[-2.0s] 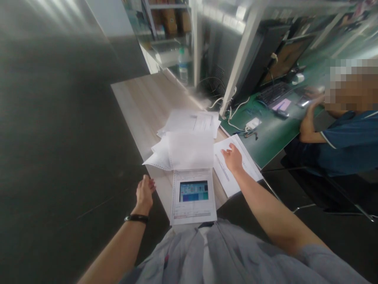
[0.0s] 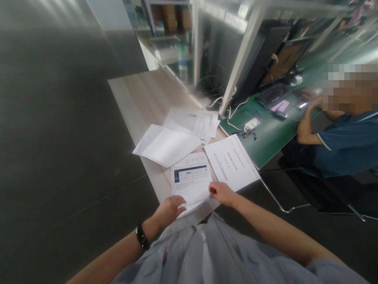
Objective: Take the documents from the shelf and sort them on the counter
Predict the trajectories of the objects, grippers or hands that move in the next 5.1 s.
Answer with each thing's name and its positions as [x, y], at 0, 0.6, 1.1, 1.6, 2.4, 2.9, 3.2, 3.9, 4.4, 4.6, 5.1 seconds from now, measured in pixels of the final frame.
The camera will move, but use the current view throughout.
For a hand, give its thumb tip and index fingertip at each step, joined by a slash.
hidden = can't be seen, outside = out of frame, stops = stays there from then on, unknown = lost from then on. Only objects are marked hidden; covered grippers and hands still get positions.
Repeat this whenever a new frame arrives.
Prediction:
stack of punched documents: [193, 191] [193, 191] [193, 191] [193, 191] [193, 191] [193, 191] [193, 191] [193, 191] [193, 191] [193, 191] [182, 202]
sheet with software screenshot: [191, 181] [181, 159] [181, 143] [181, 142] hidden hidden hidden hidden hidden hidden hidden
sheet with two dark photos: hidden [192, 189] [192, 189] [191, 182] [174, 139] [174, 139] [174, 139] hidden hidden hidden hidden
sheet with two blue photos: hidden hidden hidden hidden [192, 185] [188, 184] [190, 182] [174, 157] [157, 132] [161, 140] [161, 140]
sheet with small blue picture: hidden hidden hidden hidden hidden hidden hidden [193, 188] [193, 188] [193, 184] [187, 177]
left hand: [186, 208]/[187, 204] [173, 167]/[170, 172] [170, 163]/[170, 155] [191, 209]/[188, 210] [183, 180]/[184, 173] [190, 210]/[189, 213] [191, 209]/[192, 211] [166, 154]/[166, 155] [166, 155]/[165, 145] [189, 200]/[190, 194] [171, 184]/[171, 187]
right hand: [212, 196]/[211, 194] [213, 208]/[210, 189] [215, 207]/[212, 206] [212, 200]/[213, 199] [213, 209]/[213, 209] [209, 201]/[211, 202] [211, 197]/[212, 199] [212, 209]/[206, 203] [212, 206]/[212, 207] [211, 204]/[214, 204] [216, 201]/[210, 188]

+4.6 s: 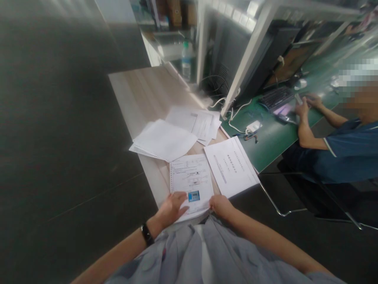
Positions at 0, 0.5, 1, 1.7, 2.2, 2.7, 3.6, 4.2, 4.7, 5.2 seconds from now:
stack of punched documents: [191, 191] [184, 207] [184, 201] [185, 203] [183, 199] [185, 197] [187, 187] [180, 188] [181, 188] [183, 186]
sheet with small blue picture: [191, 185] [186, 179] [176, 157] [175, 172] [167, 156] [187, 189] [190, 186] hidden hidden hidden
left hand: [186, 203]/[188, 196] [169, 186]/[169, 189] [157, 162]/[153, 164] [156, 173]/[155, 171] [143, 165]/[139, 162] [156, 173]/[156, 173] [164, 162]/[166, 162] [167, 182]/[167, 180] [168, 182]/[167, 180] [161, 187]/[164, 177]
right hand: [209, 207]/[212, 207] [214, 204]/[209, 191] [206, 219]/[202, 214] [216, 188]/[204, 199] [207, 199]/[205, 202] [213, 190]/[205, 200] [204, 196]/[205, 198] [205, 197]/[206, 199] [205, 196]/[206, 200] [211, 186]/[209, 187]

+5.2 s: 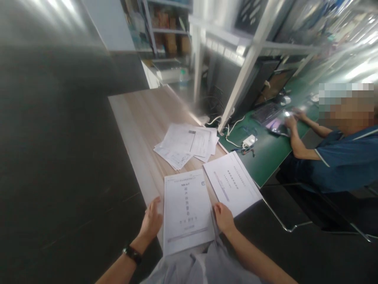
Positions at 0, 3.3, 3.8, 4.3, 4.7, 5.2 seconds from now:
left hand: [162, 211]/[165, 199] [161, 192]/[160, 185] [159, 192]/[158, 180] stops
right hand: [215, 206]/[213, 206] [203, 162]/[204, 164] [207, 137]/[208, 141] [202, 145]/[203, 147] [191, 158]/[193, 152] [190, 155]/[193, 152]

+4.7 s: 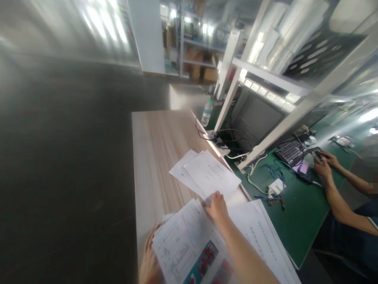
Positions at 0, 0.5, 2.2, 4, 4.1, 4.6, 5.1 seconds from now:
documents with red and teal photos: [194, 248] [194, 251] [193, 250] [211, 258] [210, 259] [291, 214] [265, 257]
documents with bordered title page: hidden hidden hidden outside outside [201, 271] [203, 271]
white title sheet: [211, 175] [213, 176] [225, 171] [226, 187] stops
left hand: [164, 247]/[166, 229] [165, 246]/[166, 229] [165, 246]/[166, 229] [173, 258]/[173, 259] [173, 258]/[172, 259] [173, 260]/[172, 259] [174, 263]/[174, 262]
right hand: [211, 205]/[213, 195] [210, 200]/[212, 195] [230, 192]/[232, 192] [233, 235]/[236, 238] [232, 233]/[235, 233] [327, 239]/[321, 229] [276, 248]/[277, 241]

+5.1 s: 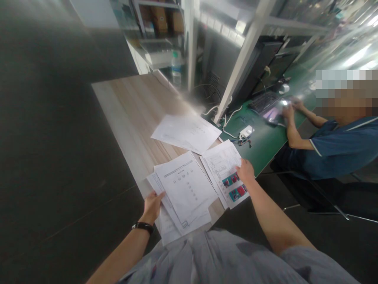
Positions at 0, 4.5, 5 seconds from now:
stack of punched documents: [177, 230] [158, 227] [136, 176]
documents with red and teal photos: [227, 174] [175, 218] [154, 175]
left hand: [162, 188]/[163, 188] [158, 201]/[158, 201] unknown

